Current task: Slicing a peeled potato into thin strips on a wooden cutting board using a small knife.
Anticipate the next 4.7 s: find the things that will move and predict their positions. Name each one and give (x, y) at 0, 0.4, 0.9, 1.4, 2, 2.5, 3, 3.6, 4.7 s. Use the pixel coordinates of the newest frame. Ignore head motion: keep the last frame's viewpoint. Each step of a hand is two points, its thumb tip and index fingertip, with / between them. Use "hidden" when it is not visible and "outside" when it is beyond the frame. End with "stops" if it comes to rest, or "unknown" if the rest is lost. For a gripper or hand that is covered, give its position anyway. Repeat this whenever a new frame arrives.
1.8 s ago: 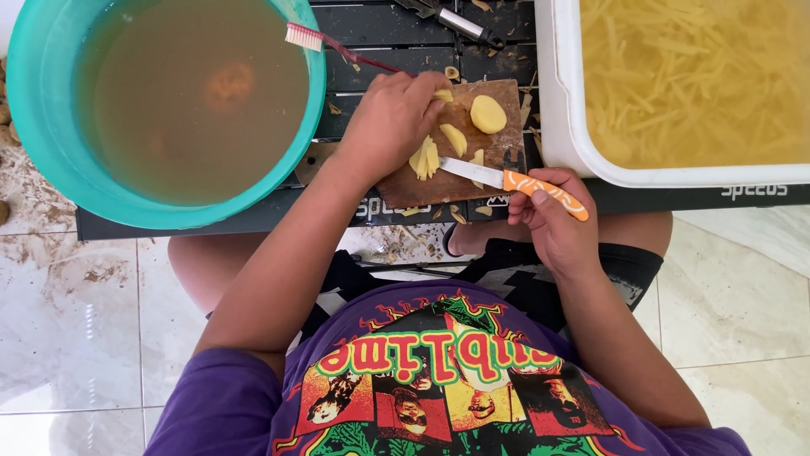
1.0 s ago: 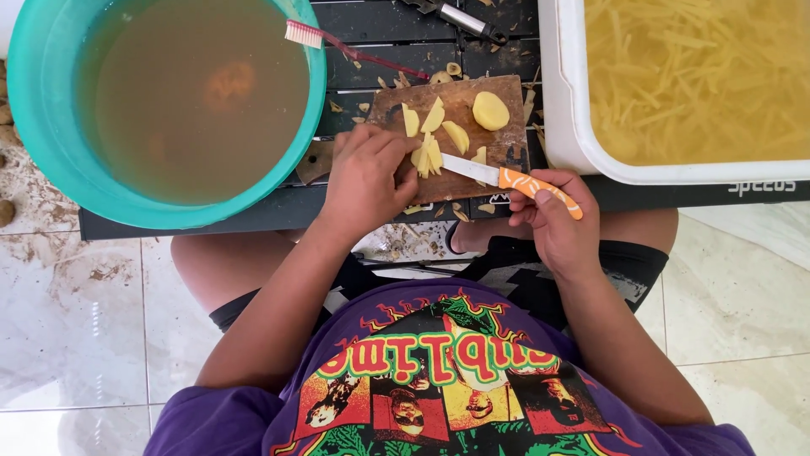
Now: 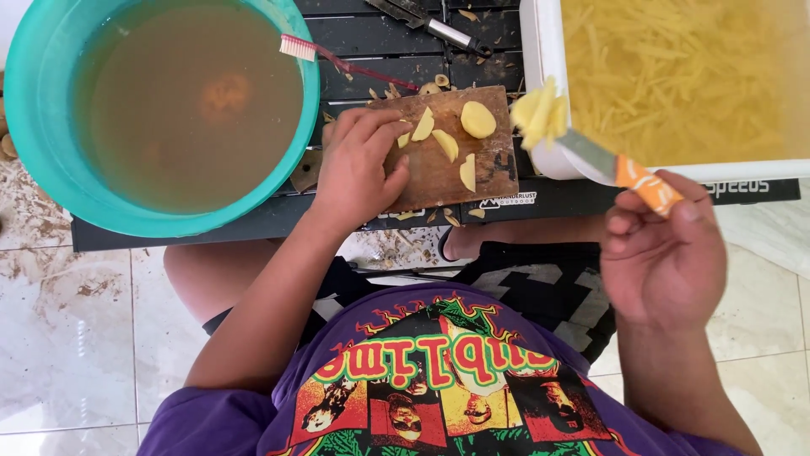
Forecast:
small knife with orange patterned handle: (620, 171) (751, 119) (723, 145) (464, 191) (451, 192) (434, 192) (428, 187) (435, 202) (443, 202)
peeled potato slice: (468, 172) (450, 178) (424, 185) (396, 193) (402, 164) stops
left hand: (403, 156)/(408, 126) (465, 181)/(471, 181) (478, 175)/(473, 173) (383, 196)/(398, 186) (396, 178)/(399, 171) stops
right hand: (679, 206)/(664, 182) (743, 155)/(771, 129) (759, 200)/(777, 171) (471, 217)/(484, 200) (451, 214)/(446, 186) (424, 204)/(431, 180) (418, 197)/(424, 175) (427, 212)/(431, 194) (441, 213)/(445, 191)

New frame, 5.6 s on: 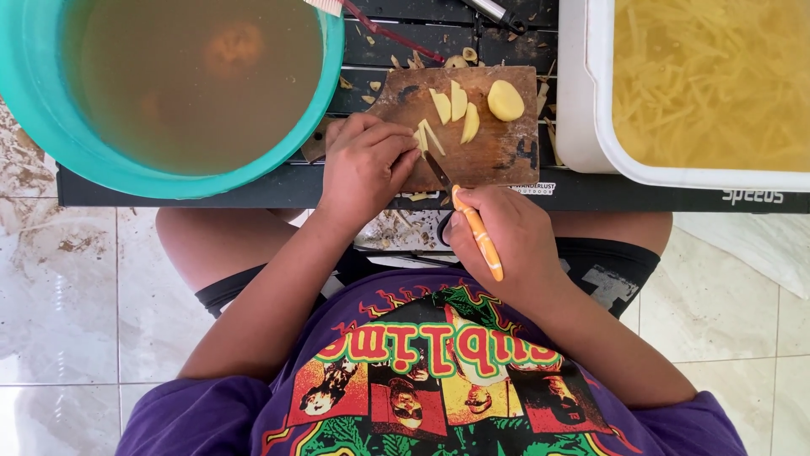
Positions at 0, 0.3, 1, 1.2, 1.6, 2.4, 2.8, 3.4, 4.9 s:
small knife with orange patterned handle: (461, 203) (482, 192) (457, 176) (452, 176) (451, 187) (449, 210) (454, 217) (457, 224) (500, 172)
left hand: (415, 145)/(415, 144) (415, 146)/(415, 146) (412, 143)/(413, 144) (411, 143)/(413, 144) (412, 143)/(414, 142) (412, 157)/(423, 141) (419, 154)/(424, 134) (419, 168)/(429, 158) (417, 155)/(420, 146)
right hand: (455, 212)/(458, 198) (483, 199)/(483, 184) (451, 184)/(455, 163) (443, 185)/(448, 167) (445, 198)/(448, 178) (443, 225)/(448, 212) (447, 240)/(457, 222) (456, 239)/(453, 224) (512, 177)/(511, 164)

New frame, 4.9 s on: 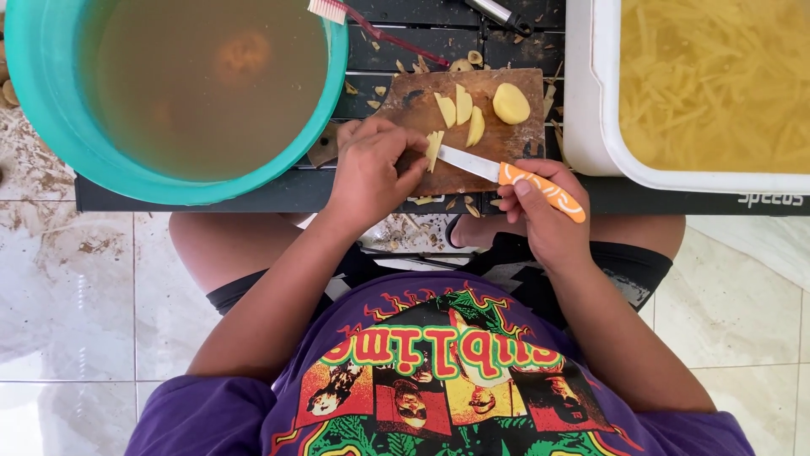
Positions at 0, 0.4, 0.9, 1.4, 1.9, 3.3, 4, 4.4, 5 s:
small knife with orange patterned handle: (506, 175) (509, 172) (682, 192) outside (667, 204) (463, 203) (460, 205) (463, 207) (467, 202)
peeled potato slice: (434, 149) (437, 151) (605, 112) hidden hidden hidden hidden hidden hidden
peeled potato slice: (445, 109) (445, 109) (445, 109) (444, 121) (428, 154) (441, 151) stops
left hand: (422, 159)/(426, 150) (421, 158)/(423, 144) (434, 114)/(447, 102) (435, 127)/(442, 105) (430, 156)/(439, 155) (442, 176)/(439, 129) (444, 170)/(442, 137) (431, 170)/(429, 138) (439, 176)/(448, 135)
right hand: (518, 181)/(518, 167) (522, 177)/(521, 160) (721, 223)/(714, 201) (809, 176)/outside (656, 234)/(688, 216) (454, 228)/(459, 210) (449, 226)/(459, 210) (456, 232)/(462, 212) (456, 225)/(463, 204)

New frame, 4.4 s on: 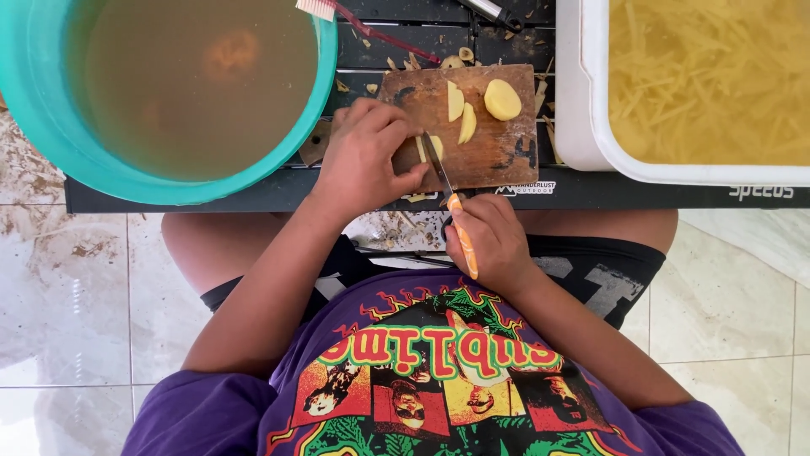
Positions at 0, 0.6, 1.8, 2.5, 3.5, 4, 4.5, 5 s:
small knife with orange patterned handle: (453, 203) (457, 198) (454, 200) (491, 206) (589, 192) (783, 138) (674, 185) (473, 191)
peeled potato slice: (429, 148) (430, 151) (432, 154) (433, 148) (528, 105) hidden hidden hidden
peeled potato slice: (454, 101) (454, 101) (454, 101) (454, 101) (454, 101) (447, 112) (430, 128) (425, 137)
left hand: (422, 167)/(419, 135) (429, 173)/(436, 131) (431, 175)/(437, 139) (424, 164)/(430, 157) (439, 135)/(446, 99) (442, 118)/(458, 103) (416, 132)/(426, 116) (416, 164)/(416, 143)
right hand: (447, 228)/(452, 208) (447, 221)/(453, 200) (440, 225)/(454, 202) (500, 225)/(506, 202) (608, 234)/(623, 196) (747, 162)/(778, 134) (657, 226)/(685, 205) (472, 221)/(477, 193)

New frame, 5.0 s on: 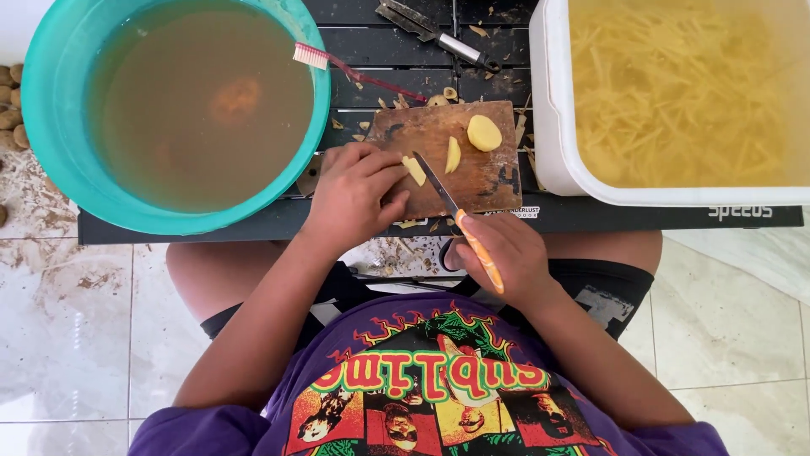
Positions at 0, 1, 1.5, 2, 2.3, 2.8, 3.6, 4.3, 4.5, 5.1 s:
small knife with orange patterned handle: (458, 217) (442, 213) (440, 214) (443, 220) (453, 217) (449, 214) (444, 219) (449, 232) (483, 216) (486, 209)
left hand: (407, 193)/(406, 174) (403, 193)/(409, 160) (408, 193)/(415, 161) (407, 195)/(408, 164) (405, 195)/(409, 151) (407, 196)/(422, 152) (408, 196)/(424, 158) (407, 190)/(401, 167) (409, 190)/(402, 181) (416, 190)/(414, 181)
right hand: (458, 245)/(461, 218) (441, 238)/(437, 217) (439, 238)/(434, 218) (443, 243)/(440, 225) (446, 241)/(450, 221) (443, 239)/(448, 221) (439, 239)/(443, 225) (448, 256)/(451, 242) (488, 236)/(497, 218) (500, 221)/(504, 204)

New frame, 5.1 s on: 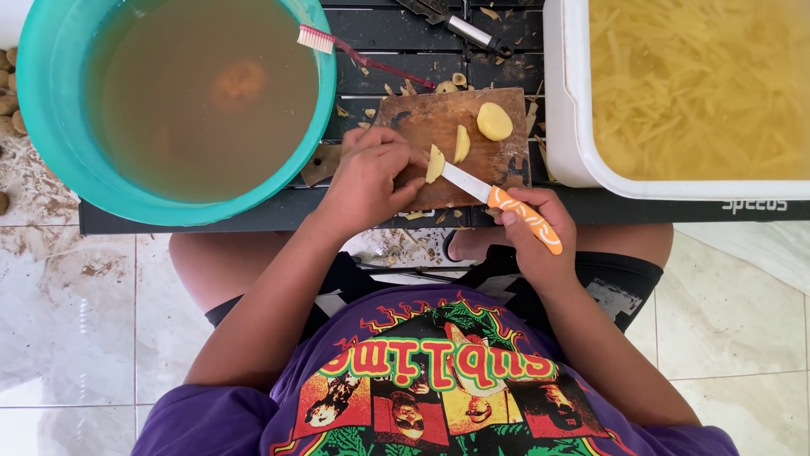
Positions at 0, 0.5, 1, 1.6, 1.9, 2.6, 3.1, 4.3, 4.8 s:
small knife with orange patterned handle: (495, 199) (667, 195) (762, 162) (756, 189) (587, 205) (457, 176) (458, 192) (484, 190) (452, 177)
peeled potato slice: (435, 163) (588, 113) hidden hidden hidden hidden hidden hidden hidden
peeled potato slice: (462, 142) (462, 142) (462, 150) (447, 160) (424, 165) stops
left hand: (423, 179)/(421, 170) (446, 166)/(457, 128) (459, 139)/(449, 139) (436, 148)/(433, 156) (422, 182)/(422, 169) (421, 175)/(419, 172) stops
right hand: (509, 212)/(513, 194) (686, 226)/(700, 204) (750, 180)/(786, 161) (739, 225)/(786, 198) (580, 234)/(591, 211) (450, 180)/(451, 161) (451, 199)/(451, 183) (492, 191)/(492, 177) (449, 181)/(449, 165)

